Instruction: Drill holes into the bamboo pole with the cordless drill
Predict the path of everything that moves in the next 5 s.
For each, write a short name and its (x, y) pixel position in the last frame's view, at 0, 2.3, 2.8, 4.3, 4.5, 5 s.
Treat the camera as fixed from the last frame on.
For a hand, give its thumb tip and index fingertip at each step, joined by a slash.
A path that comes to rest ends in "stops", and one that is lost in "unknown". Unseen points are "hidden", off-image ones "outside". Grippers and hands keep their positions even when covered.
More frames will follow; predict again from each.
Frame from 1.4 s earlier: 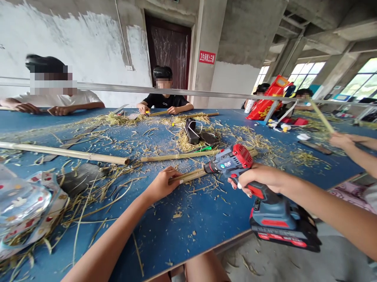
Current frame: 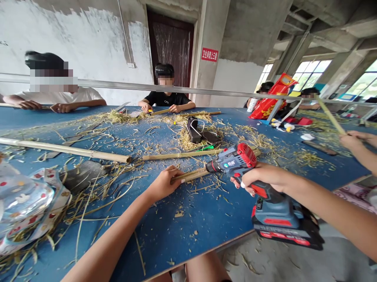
red and blue cordless drill: (262, 190) (236, 144) (238, 144) (239, 146) (234, 149) (245, 169)
left hand: (183, 180)/(186, 176) (182, 181)/(189, 171) stops
right hand: (243, 185)/(240, 184) (216, 157)/(220, 152) (219, 159)/(222, 153) (223, 159)/(223, 156) (222, 160)/(222, 157) (233, 177)/(230, 173)

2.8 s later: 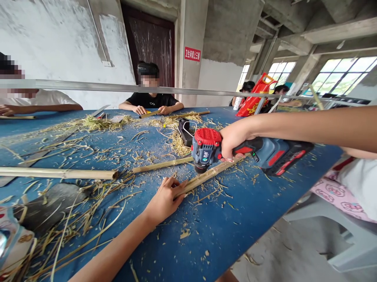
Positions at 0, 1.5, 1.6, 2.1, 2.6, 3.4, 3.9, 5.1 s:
red and blue cordless drill: (244, 149) (245, 151) (239, 153) (255, 175) (252, 167) (249, 160) stops
tan bamboo pole: (210, 173) (210, 173) (208, 174) (198, 180) (199, 161) (169, 150) (188, 156) (187, 157)
yellow-green bamboo pole: (181, 161) (181, 161) (181, 161) (181, 161) (198, 173) (205, 172) stops
left hand: (184, 194)/(189, 182) (184, 194)/(190, 181) (184, 194)/(190, 182) (178, 195)/(189, 179) (165, 188)/(177, 171) (134, 185)/(136, 167) (144, 189)/(147, 172) (142, 189)/(144, 173)
right hand: (225, 166)/(228, 160) (229, 165)/(229, 162) (227, 167)/(227, 163) (243, 185)/(239, 182) unknown

